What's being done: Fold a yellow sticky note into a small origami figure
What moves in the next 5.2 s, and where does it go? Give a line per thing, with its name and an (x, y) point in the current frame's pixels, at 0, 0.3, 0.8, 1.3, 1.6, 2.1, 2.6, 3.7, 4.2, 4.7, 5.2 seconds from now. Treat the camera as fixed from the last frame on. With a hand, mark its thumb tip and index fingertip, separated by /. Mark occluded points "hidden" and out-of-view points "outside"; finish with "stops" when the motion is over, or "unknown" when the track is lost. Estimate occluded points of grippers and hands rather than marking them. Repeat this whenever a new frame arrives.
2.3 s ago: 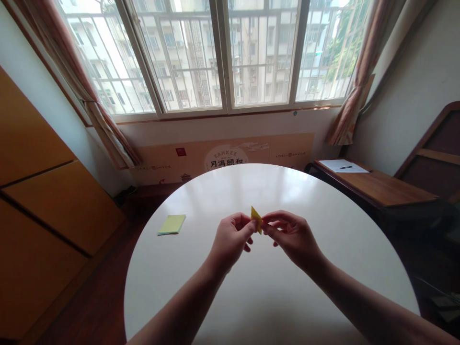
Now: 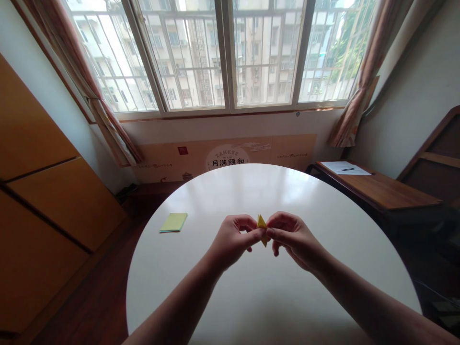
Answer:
left hand: (267, 231)/(264, 237) (269, 231)/(267, 236) (261, 227)/(263, 237) (261, 225)/(258, 235) (262, 227)/(260, 237) (259, 225)/(258, 235) (261, 225)/(258, 236) (262, 229)/(261, 237) (261, 230)/(259, 239) (264, 228)/(265, 230) (262, 224)/(260, 228)
right hand: (267, 232)/(268, 230) (266, 230)/(264, 224) (264, 229)/(260, 222) (265, 229)/(257, 223) (264, 229)/(258, 223) (265, 228)/(256, 228) (265, 229)/(257, 228) (265, 227)/(262, 232) (264, 227)/(262, 234) stops

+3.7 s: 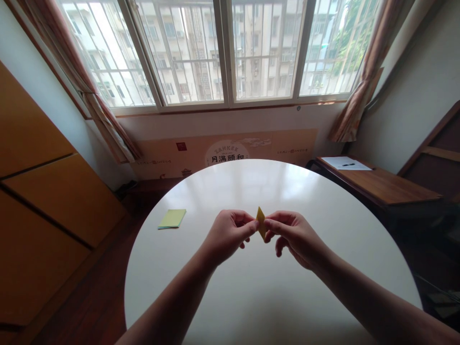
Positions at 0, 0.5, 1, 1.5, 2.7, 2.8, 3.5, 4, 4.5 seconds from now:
left hand: (260, 224)/(259, 233) (260, 226)/(257, 235) (263, 224)/(263, 226) (260, 219)/(259, 224) (262, 216)/(260, 228) (262, 217)/(260, 228) (257, 217)/(258, 230) (260, 219)/(259, 225) (257, 221)/(258, 225)
right hand: (264, 222)/(260, 227) (262, 223)/(260, 230) (262, 222)/(260, 228) (260, 223)/(258, 231) (259, 224)/(257, 235) (258, 224)/(258, 237) (258, 225)/(256, 238) (259, 224)/(256, 237) (256, 229)/(255, 236)

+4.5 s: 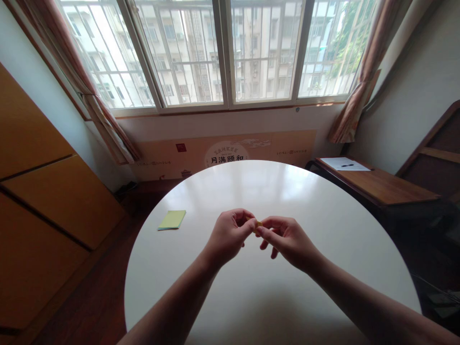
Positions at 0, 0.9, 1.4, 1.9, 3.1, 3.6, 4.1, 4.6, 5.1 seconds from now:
folded yellow sticky note: (257, 226) (258, 215) (260, 226) (262, 226) (263, 216) (257, 213) (257, 217) (266, 217) (268, 216)
left hand: (256, 222)/(258, 226) (261, 221)/(258, 226) (261, 227)/(257, 230) (263, 228)/(258, 233) (261, 216)/(265, 223) (264, 218)/(267, 221) (259, 222)/(264, 220) (262, 219)/(260, 219) (264, 217)/(259, 220)
right hand: (255, 230)/(254, 236) (263, 219)/(259, 229) (262, 227)/(265, 234) (264, 227)/(272, 234) (263, 223)/(266, 223) (264, 220)/(262, 220) stops

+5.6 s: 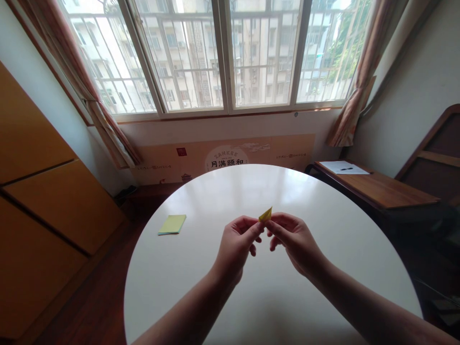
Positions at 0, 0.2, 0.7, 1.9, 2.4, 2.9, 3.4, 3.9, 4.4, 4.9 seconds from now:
folded yellow sticky note: (266, 217) (266, 219) (270, 221) (266, 224) (265, 225) (265, 225) (264, 229) (268, 223) (269, 225) (265, 228)
left hand: (266, 221)/(263, 228) (269, 224)/(266, 231) (268, 224)/(270, 228) (267, 227)/(267, 230) (267, 227)/(264, 232) (264, 224)/(263, 231) (265, 224)/(264, 232) (270, 229)/(268, 237) (270, 230)/(267, 239) (264, 223)/(260, 240)
right hand: (265, 225)/(261, 220) (266, 226)/(261, 222) (267, 224)/(266, 228) (266, 224)/(262, 228) (266, 226)/(264, 233) (264, 229)/(262, 231) (262, 230)/(261, 238) (268, 225)/(271, 231) (267, 229)/(268, 234) (263, 229)/(263, 236)

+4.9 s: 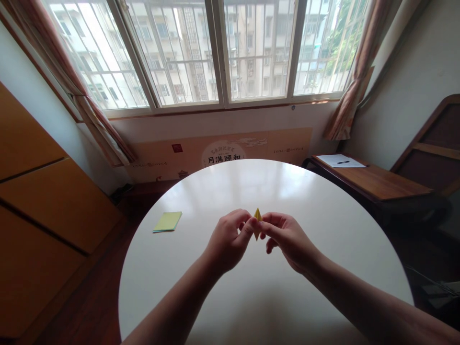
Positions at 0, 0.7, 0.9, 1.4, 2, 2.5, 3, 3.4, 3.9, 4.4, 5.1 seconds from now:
left hand: (256, 218)/(253, 235) (248, 213)/(248, 231) (257, 217)/(257, 224) (255, 216)/(256, 222) (259, 220)/(258, 228) (258, 219)/(260, 228) (258, 220)/(261, 227) (258, 221)/(261, 228) (258, 219)/(258, 225) (259, 223)/(256, 229) (257, 218)/(255, 218)
right hand: (255, 224)/(255, 231) (255, 222)/(251, 227) (257, 220)/(256, 224) (257, 220)/(255, 221) (258, 221)/(255, 222) (258, 221)/(256, 222) (258, 219)/(256, 223) (258, 222)/(254, 223) (259, 220)/(256, 221) (256, 223)/(253, 226) (256, 220)/(250, 222)

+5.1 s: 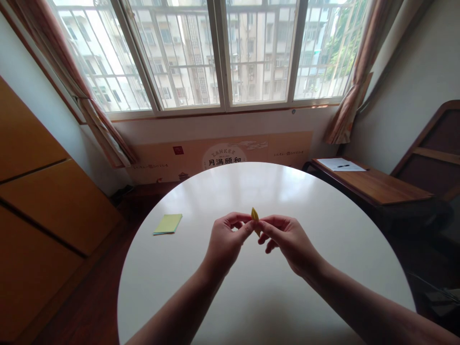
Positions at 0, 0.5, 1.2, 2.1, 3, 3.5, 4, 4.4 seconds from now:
right hand: (257, 223)/(251, 225) (252, 233)/(250, 234) (257, 226)/(256, 235) (256, 226)/(253, 225) (255, 226)/(251, 225) (255, 229)/(251, 225) (257, 229)/(252, 226) (260, 225)/(255, 230)

